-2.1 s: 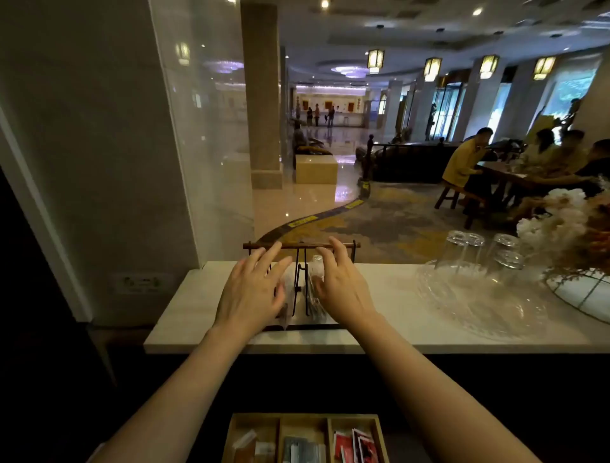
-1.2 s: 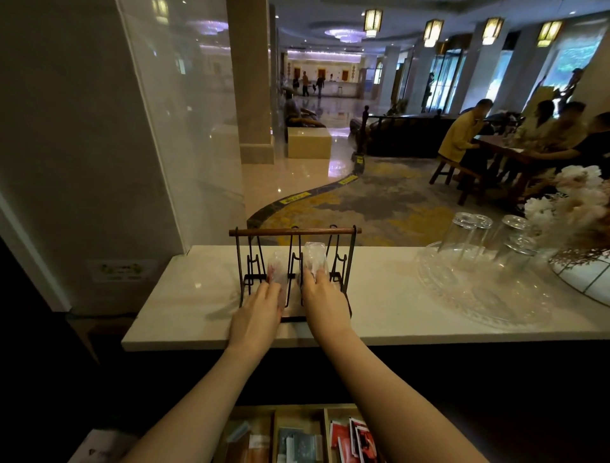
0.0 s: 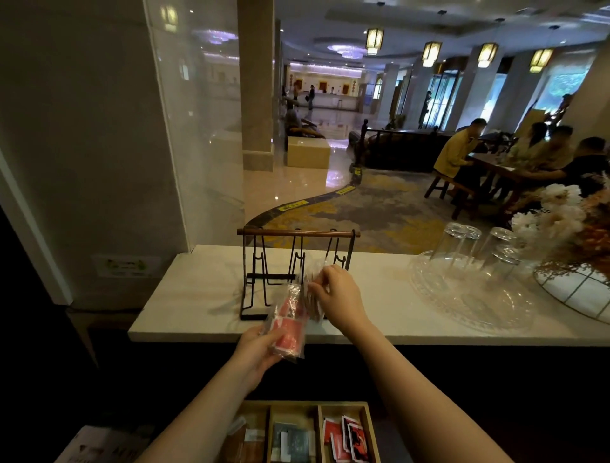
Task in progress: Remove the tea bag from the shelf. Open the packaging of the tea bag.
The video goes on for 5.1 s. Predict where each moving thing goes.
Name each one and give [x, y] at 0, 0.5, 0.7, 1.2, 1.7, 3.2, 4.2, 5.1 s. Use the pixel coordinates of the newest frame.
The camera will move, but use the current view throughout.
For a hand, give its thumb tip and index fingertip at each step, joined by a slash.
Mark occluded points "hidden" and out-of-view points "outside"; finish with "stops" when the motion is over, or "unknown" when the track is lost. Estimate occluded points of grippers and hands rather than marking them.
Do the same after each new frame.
clear plastic bag for red tea sachets: [288, 327] [297, 353] [294, 365] [283, 336] [279, 362] [288, 433] outside outside
clear plastic bag for brown tea sachets: [315, 291] [314, 308] [302, 325] [252, 353] [250, 339] [257, 396] outside outside
clear plastic bag for grey-green tea sachets: hidden hidden hidden [312, 293] [312, 290] [276, 376] outside outside
bunch of grey-green tea sachets: hidden hidden hidden [312, 295] [312, 292] [276, 369] outside outside
bunch of brown tea sachets: [315, 291] [314, 308] [301, 325] [252, 355] [250, 339] [267, 404] outside hidden
bunch of red tea sachets: [287, 334] [304, 356] [303, 367] [283, 333] [280, 365] [290, 434] outside outside
left hand: [288, 333]/[282, 327] [298, 360]/[300, 339] [292, 370]/[302, 352] [271, 348]/[285, 350] [270, 337]/[271, 336] [262, 389]/[283, 377] outside outside
right hand: [310, 281]/[317, 287] [339, 289]/[327, 295] [326, 302]/[319, 309] [280, 340]/[283, 346] [305, 307]/[303, 291] [301, 343]/[293, 335] outside outside

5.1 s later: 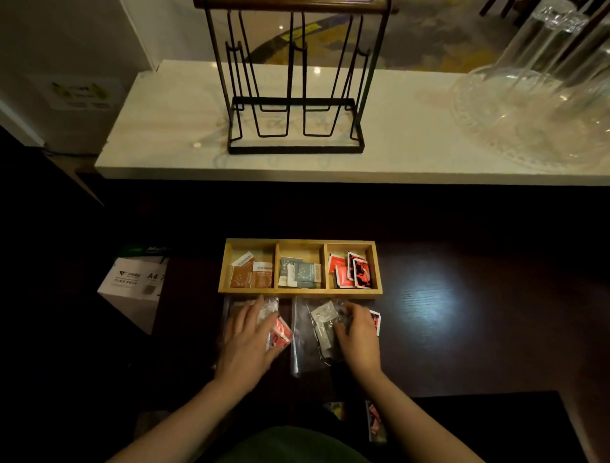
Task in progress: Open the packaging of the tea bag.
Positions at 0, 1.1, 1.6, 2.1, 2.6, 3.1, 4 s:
clear plastic bag for red tea sachets: [276, 334] [265, 369] stops
clear plastic bag for brown tea sachets: [250, 315] [245, 346] stops
clear plastic bag for grey-green tea sachets: [319, 334] [319, 333] [313, 334] [310, 331] [320, 336] [309, 333] [307, 324]
bunch of grey-green tea sachets: [327, 329] [327, 334] [320, 334] [323, 336] [327, 338] [318, 341] [308, 333]
bunch of red tea sachets: [279, 334] [269, 371] stops
left hand: [280, 342]/[277, 308] [280, 317]/[286, 316] [291, 311]/[293, 316] [288, 317]/[291, 321] [281, 324]/[278, 324] [263, 311]/[277, 291] [297, 288]/[305, 299]
right hand: [336, 321]/[342, 305] [355, 308]/[349, 310] [343, 310]/[353, 298] [288, 321]/[283, 309] [285, 334]/[273, 316] [317, 300]/[313, 298] [305, 306]/[303, 294]

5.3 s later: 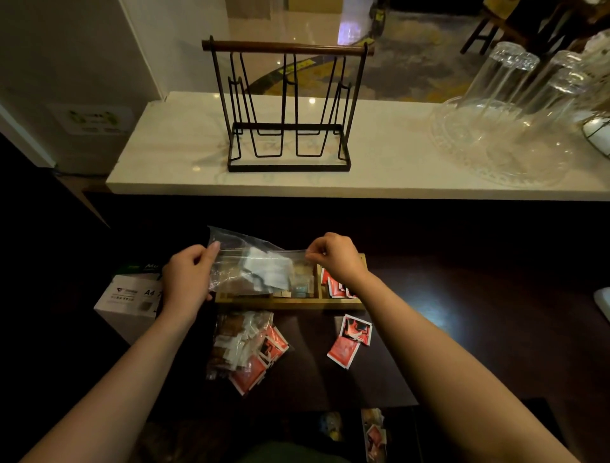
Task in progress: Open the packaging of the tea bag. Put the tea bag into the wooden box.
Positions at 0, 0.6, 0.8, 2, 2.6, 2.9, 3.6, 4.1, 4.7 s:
clear plastic bag for brown tea sachets: [238, 341] [238, 341] [238, 341] [238, 341] [248, 334] [249, 330] [260, 310] [276, 302] [287, 314]
clear plastic bag for grey-green tea sachets: [257, 264] [261, 252] [263, 247] [289, 279] [392, 284] [394, 299] stops
bunch of grey-green tea sachets: [267, 269] [291, 273] [300, 280] hidden [294, 275] stops
bunch of brown tea sachets: [235, 342] [235, 342] [235, 342] [235, 342] [247, 337] [246, 329] [258, 316] [259, 307] hidden
left hand: [215, 242]/[207, 271] [230, 222]/[218, 253] [234, 217]/[224, 248] [238, 254]/[251, 249] [258, 318]/[242, 313] [262, 341]/[229, 314] [257, 305]/[270, 308] [266, 314]/[258, 292] [285, 304]/[287, 306]
right hand: [308, 254]/[308, 255] [307, 255]/[307, 253] [309, 250]/[309, 248] [325, 293]/[319, 279] [417, 320]/[417, 319] [410, 330]/[411, 340] [317, 302]/[316, 300] [301, 302]/[294, 300] [285, 308]/[287, 314]

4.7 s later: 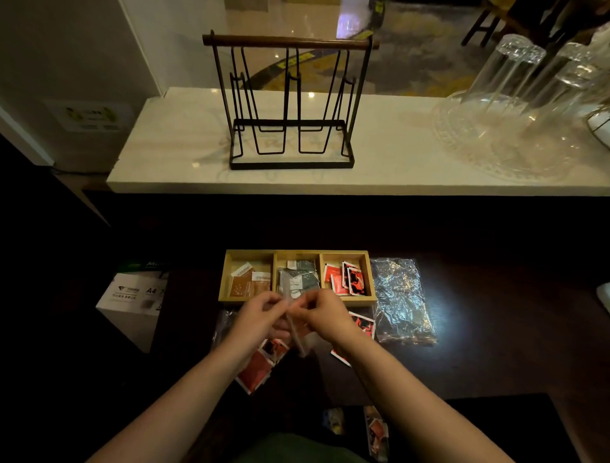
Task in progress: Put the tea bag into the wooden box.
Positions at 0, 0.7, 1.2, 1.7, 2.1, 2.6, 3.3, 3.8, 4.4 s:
clear plastic bag for brown tea sachets: [294, 315] [292, 314] [293, 313] [300, 319] [301, 309] [292, 313] [272, 299] [225, 279] [208, 262]
bunch of brown tea sachets: hidden hidden hidden [301, 329] [299, 320] [288, 315] [272, 308] [212, 283] [224, 262]
left hand: [289, 303]/[291, 305] [282, 300]/[289, 306] [289, 294]/[296, 301] [295, 278]/[297, 292] [277, 292]/[275, 295] [286, 287]/[288, 287] [251, 292]/[271, 303] [182, 277]/[195, 285] [158, 237]/[166, 257]
right hand: [289, 307]/[291, 313] [282, 309]/[284, 315] [292, 300]/[295, 303] [299, 289]/[298, 293] [331, 277]/[332, 282] [278, 316]/[281, 274] [260, 266]/[269, 262] [268, 242]/[271, 243] [255, 253]/[252, 249]

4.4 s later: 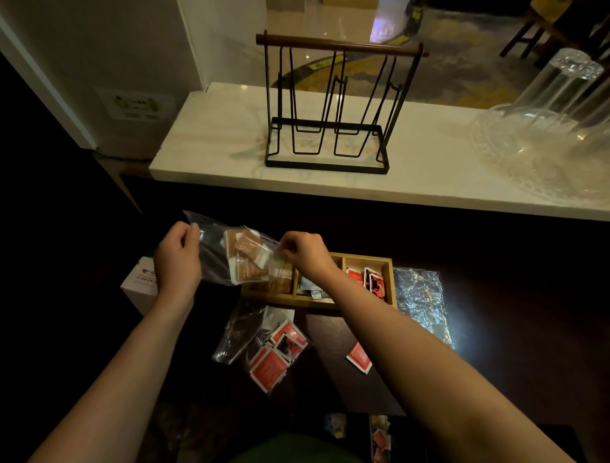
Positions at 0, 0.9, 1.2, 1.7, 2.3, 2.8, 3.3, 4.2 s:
clear plastic bag for red tea sachets: [263, 347] [263, 347] [263, 347] [263, 347] [263, 347] [272, 347] [270, 347] [314, 309]
clear plastic bag for brown tea sachets: [238, 254] [252, 244] [255, 242] [290, 251] [423, 302] [423, 311] [418, 325] [418, 325]
bunch of brown tea sachets: [250, 256] [274, 274] stops
left hand: [194, 225]/[199, 246] [227, 208]/[222, 229] [228, 204]/[217, 226] [250, 224]/[247, 227] [255, 300]/[245, 293] [244, 323]/[240, 326] [258, 334]/[234, 304] [298, 294]/[296, 310]
right hand: [282, 250]/[278, 245] [293, 248]/[289, 245] [296, 253]/[291, 250] [332, 251]/[327, 239] [431, 331]/[439, 318] [414, 335]/[434, 326] [354, 315]/[348, 310] [326, 287]/[321, 296]

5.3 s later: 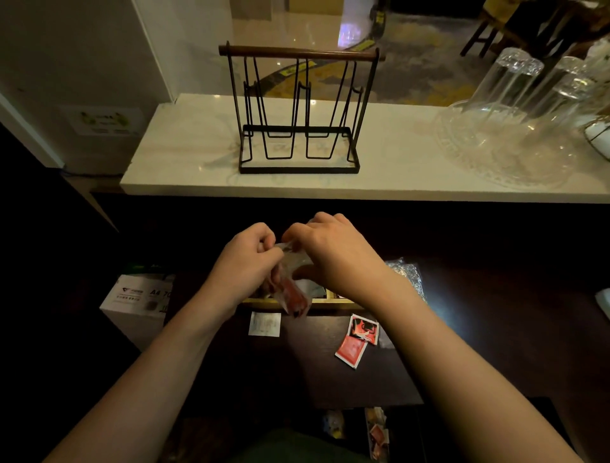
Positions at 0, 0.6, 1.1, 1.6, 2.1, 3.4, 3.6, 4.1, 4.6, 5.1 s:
clear plastic bag for red tea sachets: [289, 282] [285, 267] [296, 262] [310, 252] [329, 250] [349, 250] [350, 250] [348, 249] [398, 283] [405, 301]
bunch of red tea sachets: [290, 291] [286, 278] [277, 264] [303, 261] [336, 268] [355, 274] stops
left hand: [276, 253]/[272, 252] [269, 267]/[292, 288] [252, 247]/[264, 256] [276, 223]/[276, 237] [298, 218]/[300, 229] [347, 214]/[347, 223] [344, 215]/[342, 223] [311, 220]/[318, 221] [303, 287]/[306, 284] [271, 334]/[276, 314]
right hand: [289, 269]/[281, 231] [282, 228]/[290, 225] [344, 239]/[345, 226] [355, 257]/[355, 250] [367, 258]/[364, 250] [376, 266]/[370, 261] [376, 266]/[372, 261] [380, 264]/[382, 267] [430, 299]/[432, 304] [440, 324]/[453, 327]

